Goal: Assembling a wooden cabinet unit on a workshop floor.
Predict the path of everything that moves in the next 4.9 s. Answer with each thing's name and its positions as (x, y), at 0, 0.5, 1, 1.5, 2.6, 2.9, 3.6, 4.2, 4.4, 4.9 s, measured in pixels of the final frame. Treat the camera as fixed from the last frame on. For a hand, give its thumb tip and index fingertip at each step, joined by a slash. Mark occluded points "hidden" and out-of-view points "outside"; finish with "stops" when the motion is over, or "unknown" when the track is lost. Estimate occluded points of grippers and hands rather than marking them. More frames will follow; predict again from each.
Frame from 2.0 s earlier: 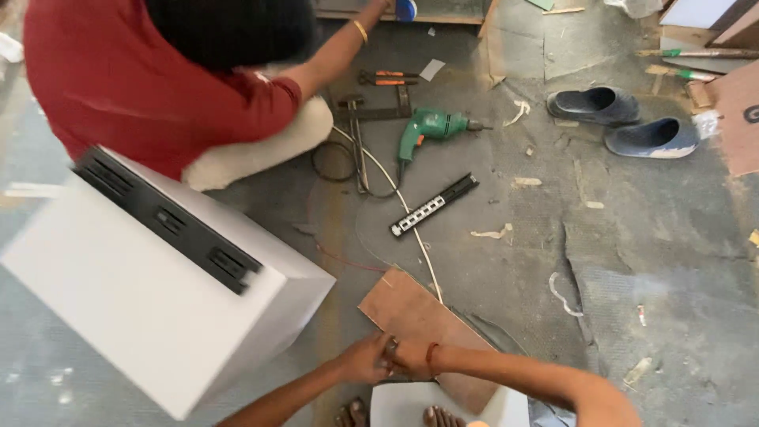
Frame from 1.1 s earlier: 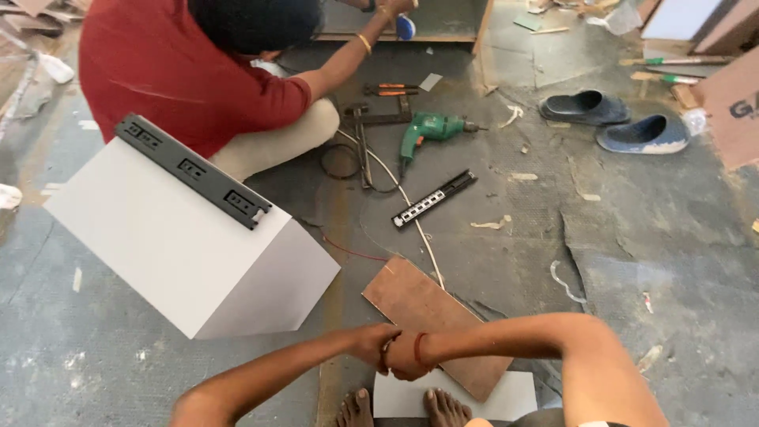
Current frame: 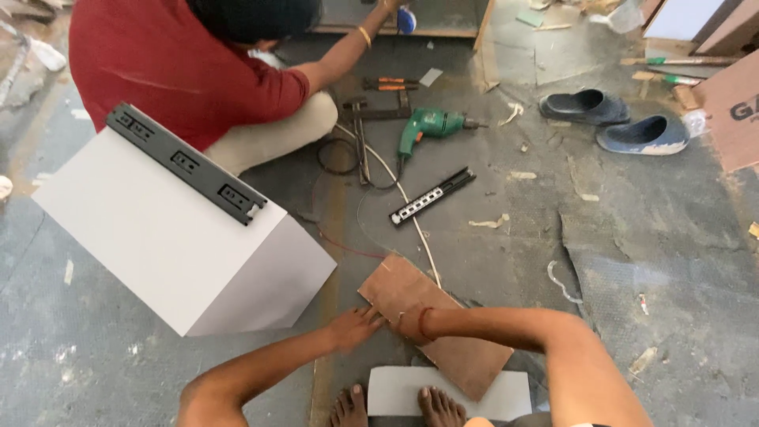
left hand: (356, 339)/(384, 317) (332, 334)/(361, 310) (345, 323)/(362, 308) (365, 316)/(382, 299) (347, 320)/(368, 296) (354, 307)/(366, 293) (334, 323)/(348, 302) (342, 320)/(353, 299) (342, 319)/(350, 302) (340, 325)/(352, 307)
right hand: (414, 335)/(401, 329) (416, 327)/(392, 322) (409, 318)/(388, 312) (401, 308)/(382, 308) (410, 308)/(389, 302) (409, 302)/(389, 299) (407, 276)/(398, 263) (407, 277)/(395, 253) stops

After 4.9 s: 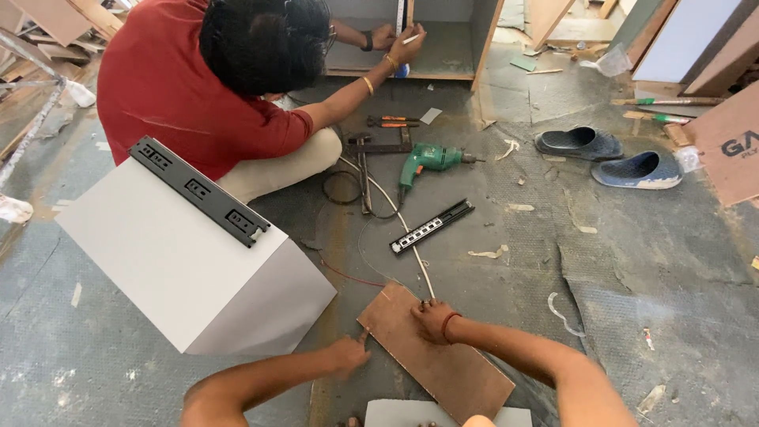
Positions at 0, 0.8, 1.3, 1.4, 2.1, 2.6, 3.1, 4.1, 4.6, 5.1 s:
left hand: (343, 369)/(360, 353) (347, 371)/(353, 357) (347, 374)/(360, 351) (348, 372)/(354, 356) (355, 363)/(361, 354) (348, 366)/(364, 348) (353, 357)/(360, 347) (349, 360)/(367, 341) (341, 356)/(360, 339) (353, 353)/(360, 342)
right hand: (419, 333)/(415, 308) (422, 329)/(414, 308) (426, 329)/(417, 308) (426, 329)/(416, 308) (422, 327)/(416, 307) (422, 325)/(414, 304) (428, 326)/(417, 306) (426, 319)/(423, 300) (420, 318)/(418, 310) (416, 323)/(408, 310)

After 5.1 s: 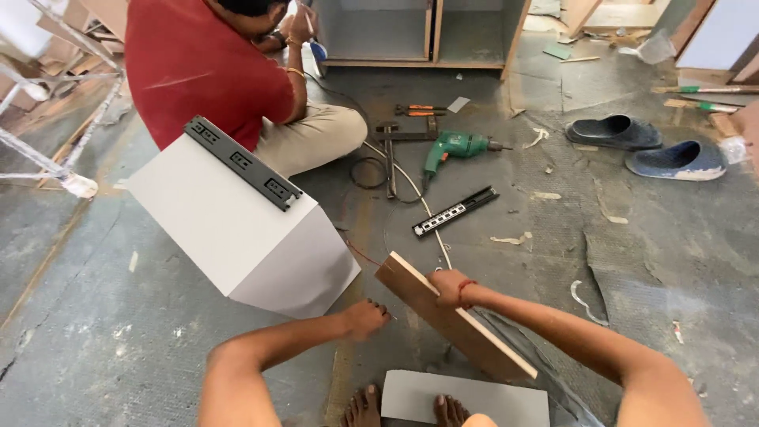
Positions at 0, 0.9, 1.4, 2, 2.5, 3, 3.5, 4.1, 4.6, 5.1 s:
brown rectangular plywood board: (455, 318) (437, 320) stops
left hand: (374, 330)/(381, 320) (389, 318)/(415, 298) (385, 329)/(416, 301) (389, 320)/(419, 298) stops
right hand: (436, 303)/(429, 291) (421, 320)/(428, 309) (422, 319)/(425, 303) (425, 317)/(422, 300) stops

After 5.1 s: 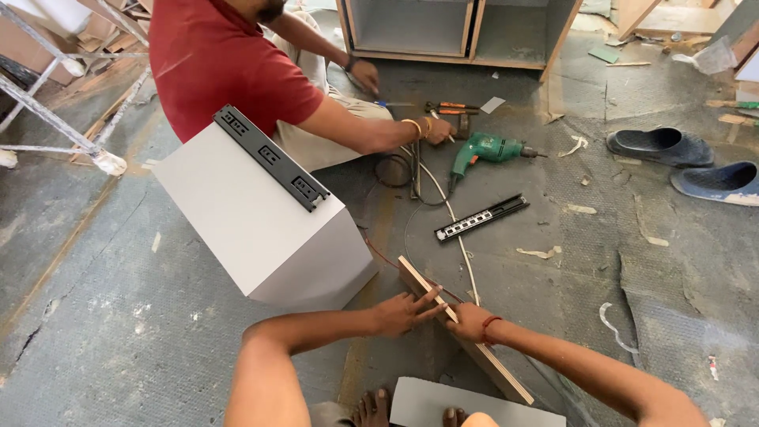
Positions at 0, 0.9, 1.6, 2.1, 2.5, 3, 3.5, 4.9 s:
right hand: (449, 325)/(448, 305) (448, 323)/(447, 313) (449, 322)/(449, 309) (449, 324)/(448, 308) (447, 324)/(456, 320) (448, 324)/(451, 315) (448, 322)/(448, 309) (449, 320)/(450, 309)

